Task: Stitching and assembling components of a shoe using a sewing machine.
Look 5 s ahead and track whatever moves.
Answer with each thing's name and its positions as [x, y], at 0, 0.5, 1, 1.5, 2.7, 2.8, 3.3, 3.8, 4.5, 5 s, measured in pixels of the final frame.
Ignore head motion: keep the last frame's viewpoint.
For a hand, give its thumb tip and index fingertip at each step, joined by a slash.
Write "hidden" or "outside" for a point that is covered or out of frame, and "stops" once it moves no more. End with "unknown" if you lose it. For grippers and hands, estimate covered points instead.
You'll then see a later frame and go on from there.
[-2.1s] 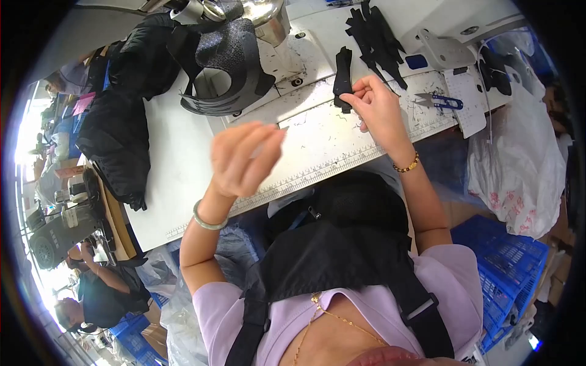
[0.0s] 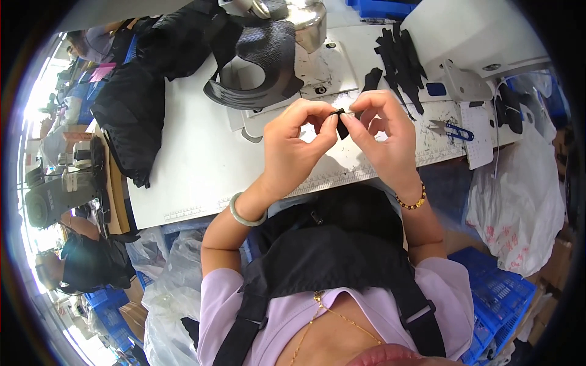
short black webbing strip: [342, 123] [319, 125] [310, 119] [244, 22] [271, 34] [271, 32] [274, 32] [272, 28] [275, 28] hidden
left hand: [334, 121]/[330, 114] [306, 124]/[302, 124] [298, 126]/[298, 121] [222, 25]/[232, 31] [256, 33]/[258, 48] [255, 33]/[257, 49] [260, 31]/[262, 45] [257, 25]/[264, 37] [256, 24]/[267, 30] [252, 9]/[260, 20]
right hand: [350, 118]/[355, 109] [328, 139]/[319, 106] [320, 132]/[311, 111] [286, 47]/[311, 40] [293, 61]/[283, 35] [293, 60]/[283, 33] [295, 60]/[285, 34] [289, 58]/[283, 31] [294, 52]/[286, 32] [298, 47]/[319, 37]

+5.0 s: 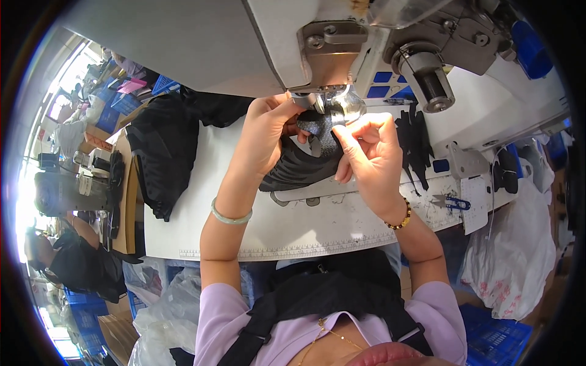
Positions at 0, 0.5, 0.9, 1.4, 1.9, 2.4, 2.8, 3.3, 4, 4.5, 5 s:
black shoe upper: [309, 146] [315, 148] [311, 146] [261, 177] [211, 197] [221, 208] [206, 213] [156, 200] [160, 153] stops
black shoe upper: hidden hidden hidden hidden hidden hidden hidden hidden [210, 98] [227, 86] [210, 158]
short black webbing strip: hidden hidden hidden hidden [213, 184] [242, 217] [244, 219] hidden hidden hidden hidden
left hand: [307, 93]/[311, 104] [306, 109]/[311, 111] [302, 92]/[306, 104] [265, 149]/[268, 145] [210, 196]/[206, 162] [221, 202]/[218, 172] [209, 203]/[176, 188] [137, 208]/[137, 199] [174, 117]/[165, 107] [204, 82]/[206, 79] [207, 147]/[199, 135]
right hand: [338, 135]/[356, 129] [343, 141]/[362, 137] [342, 136]/[367, 130] [312, 154]/[303, 108] [222, 195]/[220, 177] [265, 210]/[243, 223] [243, 223]/[245, 209] [200, 249]/[195, 246] [233, 230]/[216, 225] [281, 210]/[267, 204] [274, 185]/[264, 157]

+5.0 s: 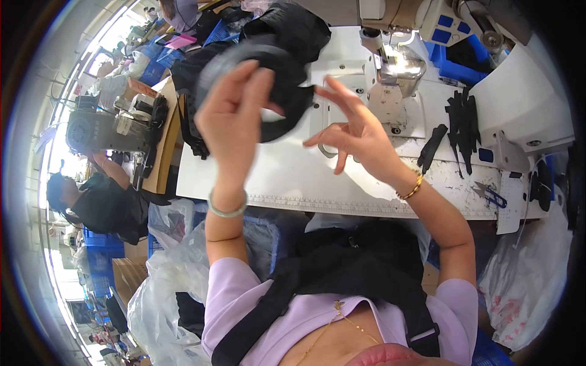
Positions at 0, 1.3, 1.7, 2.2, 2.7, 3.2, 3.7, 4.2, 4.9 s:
black shoe upper: [266, 87] [369, 86] [360, 81] [354, 90] stops
short black webbing strip: hidden hidden [428, 148] [426, 151] [419, 148] [415, 150] [408, 150] [419, 151] [413, 159]
left hand: [265, 76]/[257, 66] [365, 37]/[372, 39] [350, 115]/[349, 104] [400, 172]/[404, 162] [410, 148]/[409, 152] [410, 150]/[409, 155] [406, 147]/[405, 153] [402, 151]/[418, 141] [407, 156]/[410, 146]
right hand: [327, 124]/[319, 99] [391, 91]/[387, 97] [429, 159]/[436, 160] [424, 162]/[431, 161] [418, 167]/[420, 162] [414, 159]/[415, 155] [411, 158]/[413, 157] [424, 158]/[421, 150] [419, 159]/[420, 150]

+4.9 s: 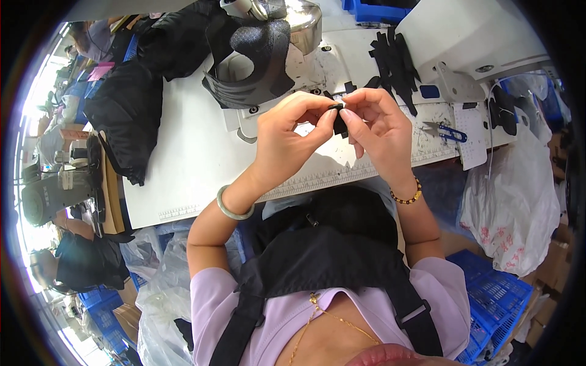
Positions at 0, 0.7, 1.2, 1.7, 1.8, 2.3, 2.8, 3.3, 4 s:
black shoe upper: [255, 62] [255, 62] [255, 62] [266, 70] [267, 71] [272, 66] [268, 66] stops
short black webbing strip: [340, 117] [319, 106] [301, 100] [254, 22] [262, 28] [272, 30] [271, 34] [275, 31] [282, 28]
left hand: [332, 117]/[333, 104] [311, 110]/[313, 105] [283, 102]/[287, 101] [228, 25]/[236, 30] [242, 29]/[246, 34] [249, 31]/[254, 38] [254, 36]/[256, 40] [257, 25]/[264, 31] [256, 23]/[263, 31]
right hand: [346, 116]/[346, 106] [338, 109]/[339, 80] [317, 113]/[306, 89] [285, 43]/[312, 45] [291, 44]/[318, 38] [292, 57]/[293, 33] [293, 64]/[284, 35] [294, 67]/[284, 33] [293, 61]/[290, 35]

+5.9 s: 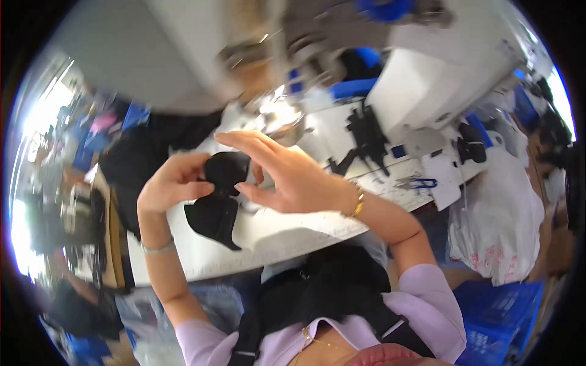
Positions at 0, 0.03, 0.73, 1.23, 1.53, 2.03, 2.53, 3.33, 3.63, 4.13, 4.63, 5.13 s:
black shoe upper: [220, 194] [215, 201] [207, 194] [213, 201] [216, 206] [209, 194] [181, 209] [139, 177] stops
black shoe upper: hidden hidden hidden hidden hidden hidden hidden [182, 117] [187, 112] [121, 127] [240, 164] [266, 150]
short black webbing strip: hidden hidden [207, 210] [217, 223] [204, 196] hidden hidden hidden hidden hidden hidden hidden
left hand: [214, 175]/[218, 167] [209, 193]/[213, 184] [188, 201]/[182, 175] [197, 206]/[189, 186] [203, 213]/[197, 190] [186, 201]/[177, 183] [142, 224]/[140, 211] [97, 180]/[97, 181] [176, 126]/[166, 124] [104, 129]/[96, 132] [223, 144]/[225, 136] [251, 108]/[249, 111]
right hand: [250, 185]/[231, 149] [242, 197]/[216, 156] [223, 221]/[207, 222] [244, 227]/[224, 231] [212, 210]/[212, 194] [206, 197]/[213, 196] [216, 266]/[203, 266] [194, 246]/[181, 242] [236, 230]/[222, 228] [250, 201]/[234, 191] [257, 165]/[260, 169] [282, 135]/[280, 144]

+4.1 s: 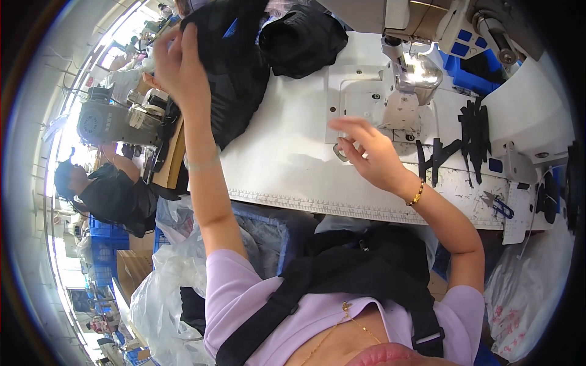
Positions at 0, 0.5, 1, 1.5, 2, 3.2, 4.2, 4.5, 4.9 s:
black shoe upper: [222, 32] [356, 103] [385, 101] [379, 91] [378, 98] stops
short black webbing strip: [421, 160] [421, 160] [421, 160] [421, 160] [421, 160] [437, 171] [406, 156] [399, 145] [378, 65]
left hand: [200, 31]/[189, 33] [344, 76]/[344, 70] [377, 54]/[374, 56] [354, 113]/[357, 104] [410, 163]/[418, 141] [431, 171]/[437, 158] [394, 149]/[393, 146] [386, 141]/[386, 139] [360, 61]/[363, 68]
right hand: [344, 147]/[332, 131] [373, 110]/[372, 116] [404, 92]/[399, 101] [433, 171]/[439, 166] [430, 170]/[434, 173] [443, 170]/[442, 164] [415, 161]/[417, 137] [405, 160]/[405, 140] [409, 100]/[428, 104]

